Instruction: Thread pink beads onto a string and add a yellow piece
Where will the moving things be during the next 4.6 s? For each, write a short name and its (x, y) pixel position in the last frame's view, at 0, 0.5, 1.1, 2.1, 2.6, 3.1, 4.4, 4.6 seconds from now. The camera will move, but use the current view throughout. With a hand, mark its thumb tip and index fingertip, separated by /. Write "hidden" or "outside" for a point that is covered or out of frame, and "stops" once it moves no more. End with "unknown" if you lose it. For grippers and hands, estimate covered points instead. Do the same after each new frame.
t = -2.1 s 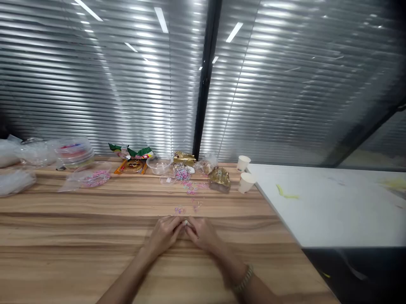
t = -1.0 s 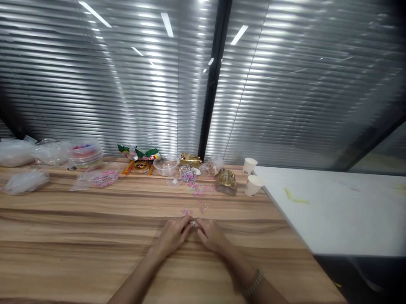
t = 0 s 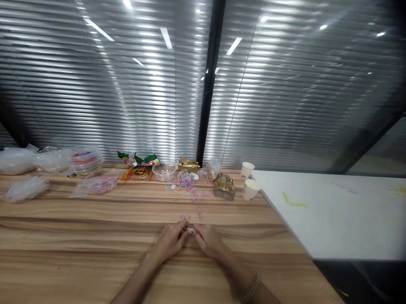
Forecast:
pale beaded strip: (190, 230) (191, 230) (192, 229) (192, 227) (196, 221) (195, 225) (191, 229) (196, 227)

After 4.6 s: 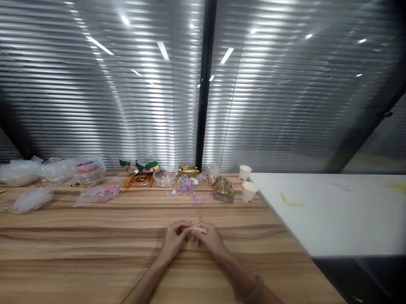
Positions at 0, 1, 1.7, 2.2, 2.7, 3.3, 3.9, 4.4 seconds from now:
left hand: (192, 228)/(192, 228) (191, 225)/(190, 232) (188, 231)/(194, 227) (186, 233)/(192, 230) (186, 231)/(187, 230) (185, 235)/(185, 235) (184, 235)/(184, 236) (183, 229)/(184, 232)
right hand: (191, 230)/(191, 234) (193, 229)/(188, 236) (192, 230)/(187, 236) (191, 232)/(186, 236) (191, 231)/(193, 243) (191, 235)/(192, 247) (191, 233)/(190, 243) (193, 228)/(187, 232)

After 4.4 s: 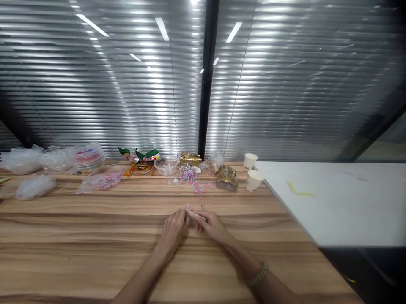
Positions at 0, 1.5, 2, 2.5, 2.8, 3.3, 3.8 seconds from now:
right hand: (195, 216)/(189, 219) (200, 210)/(200, 213) (198, 209)/(196, 215) (199, 208)/(197, 213) (248, 188)/(243, 189) unknown

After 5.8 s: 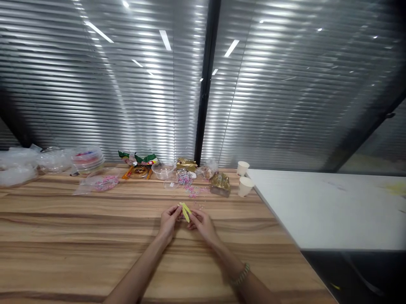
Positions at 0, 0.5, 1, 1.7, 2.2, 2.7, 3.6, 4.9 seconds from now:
yellow strips: (186, 212) (189, 212) (194, 211) (201, 209) (196, 212) (192, 210) (190, 215) (196, 209)
left hand: (184, 207)/(185, 208) (189, 212)/(189, 211) (190, 214)/(190, 207) (194, 216)/(195, 218) (186, 209)/(190, 214) (189, 213)/(190, 207) (190, 218)/(193, 217) (194, 218)/(197, 218)

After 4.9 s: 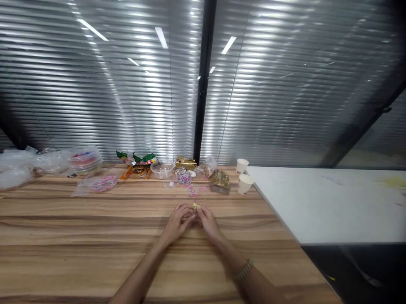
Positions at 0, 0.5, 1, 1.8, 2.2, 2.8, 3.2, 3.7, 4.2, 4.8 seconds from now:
yellow strips: (195, 207) (193, 208) (190, 214) (188, 218) (191, 216) (191, 215) (192, 213) stops
left hand: (194, 216)/(197, 216) (192, 211)/(190, 217) (188, 213)/(186, 217) (189, 213)/(186, 219) (190, 211)/(190, 214) (189, 211)/(191, 213) (191, 213)/(194, 214) (191, 211)/(193, 208) stops
right hand: (197, 207)/(192, 211) (196, 208)/(191, 212) (193, 216)/(188, 218) (191, 219)/(187, 218) (193, 216)/(191, 219) (193, 216)/(192, 218) (195, 214)/(192, 217) (196, 212)/(194, 212) stops

